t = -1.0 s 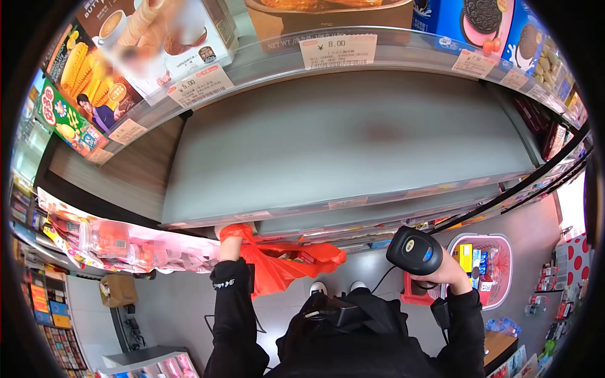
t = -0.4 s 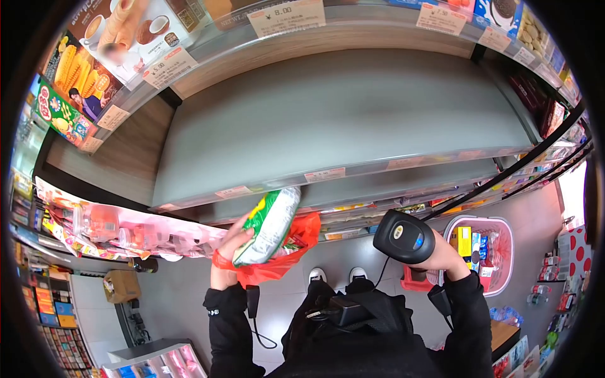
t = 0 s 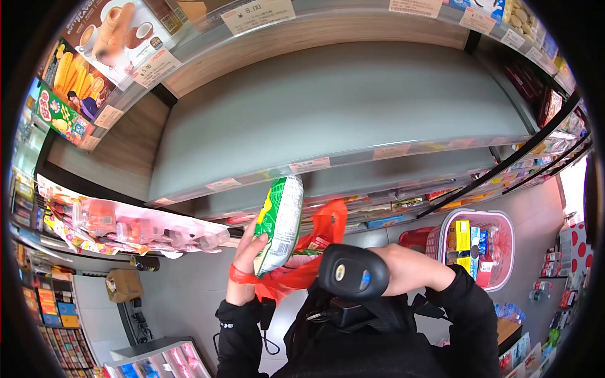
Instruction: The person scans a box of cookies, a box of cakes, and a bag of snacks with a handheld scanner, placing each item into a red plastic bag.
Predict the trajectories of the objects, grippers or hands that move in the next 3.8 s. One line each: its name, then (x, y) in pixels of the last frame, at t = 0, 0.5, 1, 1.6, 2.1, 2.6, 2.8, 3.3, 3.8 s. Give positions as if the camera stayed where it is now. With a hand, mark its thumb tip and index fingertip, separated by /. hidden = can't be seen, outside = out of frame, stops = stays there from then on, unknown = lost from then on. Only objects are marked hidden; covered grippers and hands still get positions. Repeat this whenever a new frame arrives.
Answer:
black handheld barcode scanner: (353, 272) (376, 279) (402, 273) (458, 208) (468, 205) (440, 236) (434, 226) (468, 235) (420, 251)
green and white snack bag: (279, 223) (318, 231) (329, 232) (379, 274) (402, 264) (411, 225) (411, 224) (442, 211) (394, 216)
red plastic bag: (302, 260) (341, 259) (351, 255) (388, 236) (336, 261) (342, 274) (344, 279) (338, 277) (345, 287)
left hand: (266, 237)/(268, 213) (305, 253)/(302, 225) (317, 253)/(313, 225) (349, 272)/(369, 253) (385, 276)/(393, 246) (405, 260)/(399, 220) (408, 268)/(402, 222) (403, 264)/(408, 251) (408, 271)/(418, 282)
right hand: (369, 292)/(357, 264) (390, 298)/(376, 271) (415, 293)/(402, 269) (434, 249)/(433, 217) (452, 225)/(452, 209) (430, 267)/(427, 230) (426, 258)/(420, 231) (444, 254)/(443, 234) (400, 273)/(398, 243)

